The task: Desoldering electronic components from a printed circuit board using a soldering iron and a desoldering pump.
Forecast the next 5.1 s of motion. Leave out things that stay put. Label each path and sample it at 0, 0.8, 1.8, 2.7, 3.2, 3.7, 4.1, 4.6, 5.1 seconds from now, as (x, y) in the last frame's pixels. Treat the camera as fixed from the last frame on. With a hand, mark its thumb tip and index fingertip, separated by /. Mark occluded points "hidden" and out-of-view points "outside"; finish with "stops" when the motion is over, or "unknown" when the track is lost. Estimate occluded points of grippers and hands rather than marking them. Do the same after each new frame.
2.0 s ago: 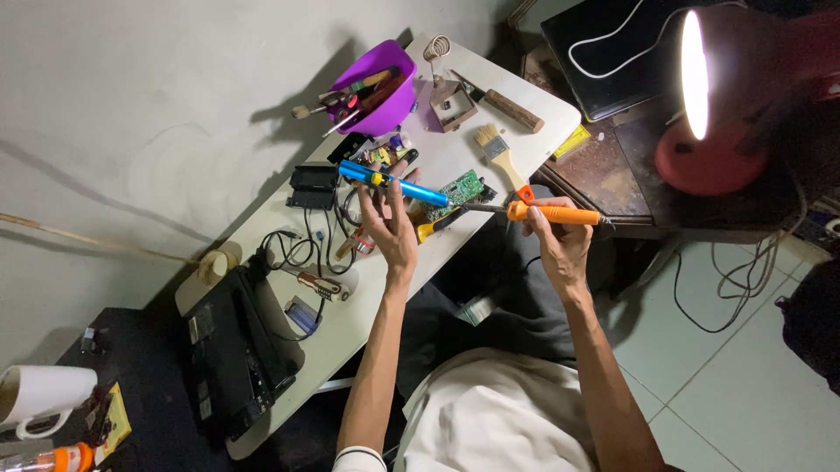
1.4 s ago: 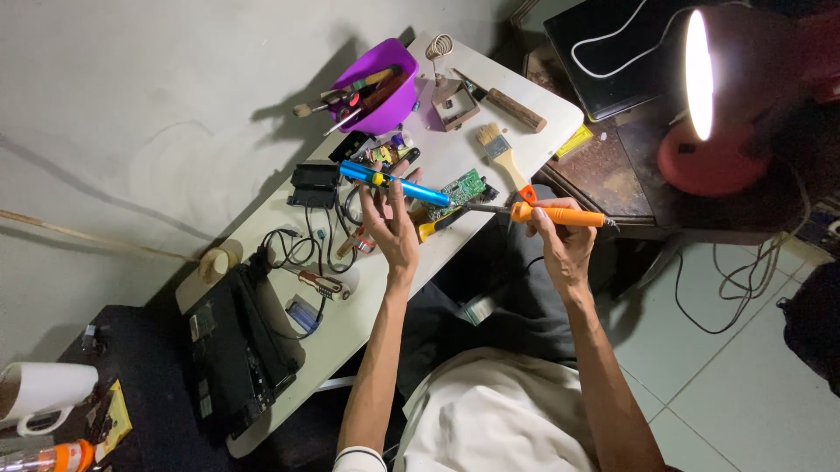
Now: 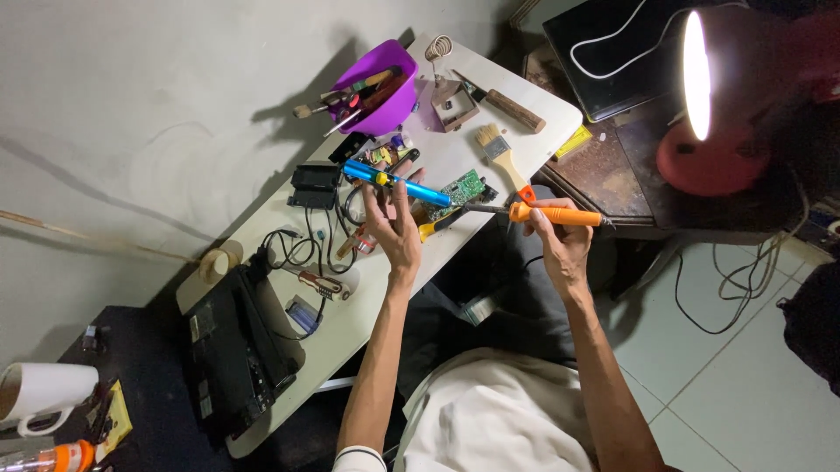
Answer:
blue desoldering pump: (398, 184) (397, 186) (375, 215) (384, 203) (391, 206) (387, 204) (385, 199) (392, 184) (388, 181)
left hand: (404, 183)/(386, 162) (403, 187)/(386, 166) (312, 205)/(370, 224) (345, 186)/(369, 185) (341, 178)/(387, 214) (359, 185)/(373, 195) (361, 184)/(370, 178) (384, 169)/(378, 152) (391, 174)/(378, 158)

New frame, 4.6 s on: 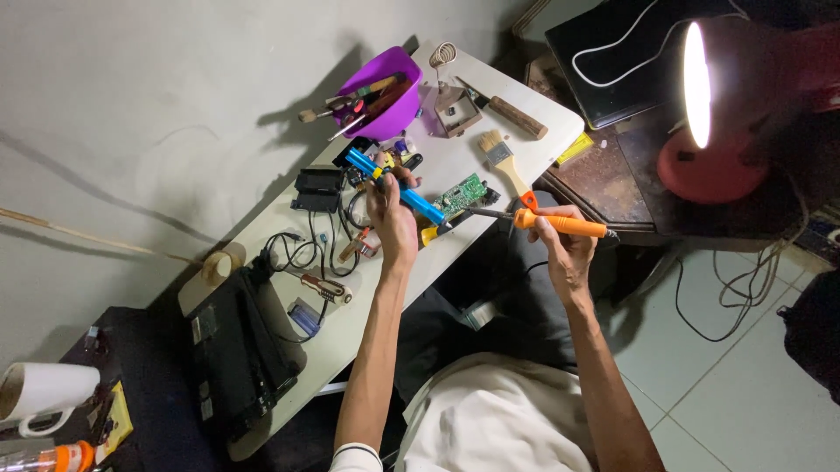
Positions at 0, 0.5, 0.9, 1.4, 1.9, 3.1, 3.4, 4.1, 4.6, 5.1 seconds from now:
blue desoldering pump: (396, 187) (392, 184) (395, 187) (395, 186) (398, 187) (399, 189) (399, 190) (382, 220) (392, 215) (388, 189)
left hand: (389, 172)/(383, 156) (396, 177)/(383, 162) (400, 178)/(383, 162) (401, 176)/(384, 160) (405, 177)/(387, 160) (403, 193)/(380, 177) (402, 187)/(380, 169) (323, 200)/(378, 231) (367, 203)/(380, 200) (376, 181)/(372, 165)
right hand: (538, 216)/(536, 209) (532, 219)/(530, 210) (530, 221)/(528, 211) (530, 221)/(529, 212) (528, 223)/(527, 214) (525, 228)/(524, 220) (525, 228)/(525, 220) (538, 225)/(536, 216) (535, 226)/(533, 217) (526, 227)/(526, 218)

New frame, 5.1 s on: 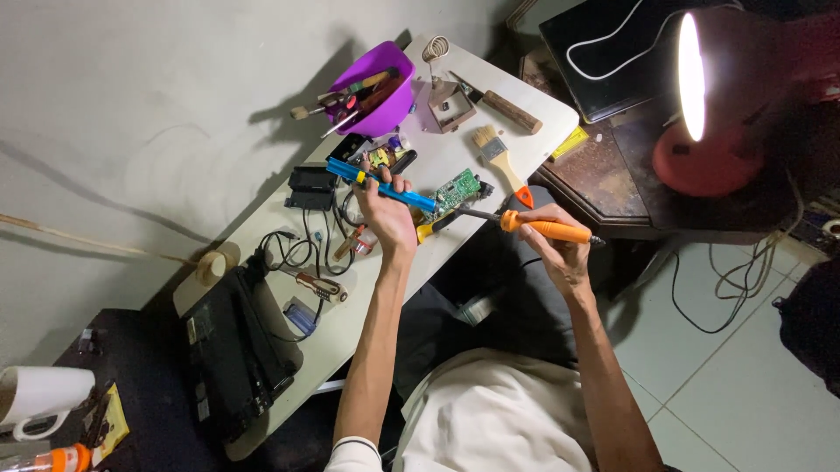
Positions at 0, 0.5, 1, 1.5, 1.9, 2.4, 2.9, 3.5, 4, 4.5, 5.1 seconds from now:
blue desoldering pump: (382, 186) (386, 184) (387, 198) (386, 214) (378, 205) (380, 187) (386, 173) (395, 175) stops
left hand: (370, 178)/(365, 162) (377, 175)/(362, 158) (337, 184)/(377, 172) (336, 184)/(374, 205) (352, 185)/(350, 174) (361, 168)/(357, 157) (385, 166)/(374, 149) (404, 174)/(389, 154) (408, 174)/(394, 152) (401, 174)/(389, 153) (394, 177)/(382, 157)

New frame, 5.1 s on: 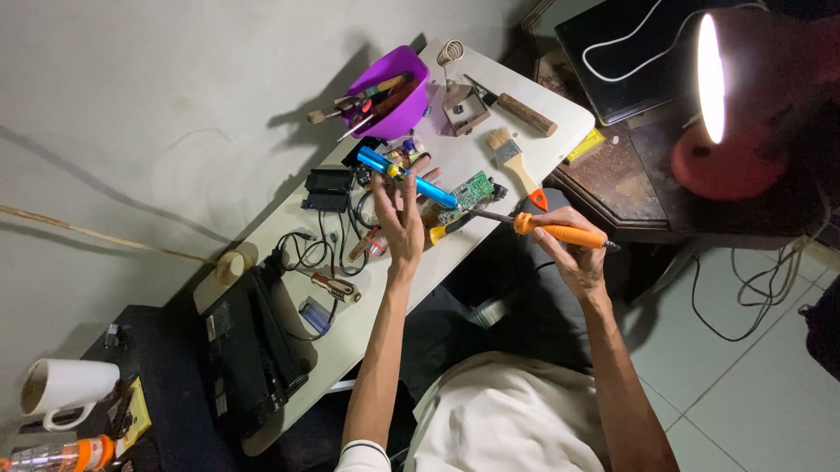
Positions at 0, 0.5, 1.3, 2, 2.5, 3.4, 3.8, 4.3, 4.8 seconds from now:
blue desoldering pump: (408, 178) (410, 179) (413, 185) (414, 187) (410, 194) (389, 222) (396, 202) (399, 181) (397, 179)
orange-handled soldering iron: (545, 229) (546, 229) (546, 229) (546, 230) (552, 229) (562, 223) (556, 226) (545, 229) (544, 229)
left hand: (410, 178)/(398, 158) (415, 178)/(402, 158) (410, 187)/(390, 167) (417, 188)/(401, 169) (408, 191)/(401, 175) (353, 205)/(382, 198) (373, 189)/(384, 179) (392, 172)/(381, 152) (393, 173)/(382, 155)
right hand: (535, 226)/(534, 219) (534, 226)/(533, 219) (535, 226)/(535, 218) (536, 226)/(535, 218) (543, 224)/(540, 216) (553, 223)/(551, 211) (546, 225)/(546, 215) (533, 228)/(533, 217) (532, 226)/(531, 218)

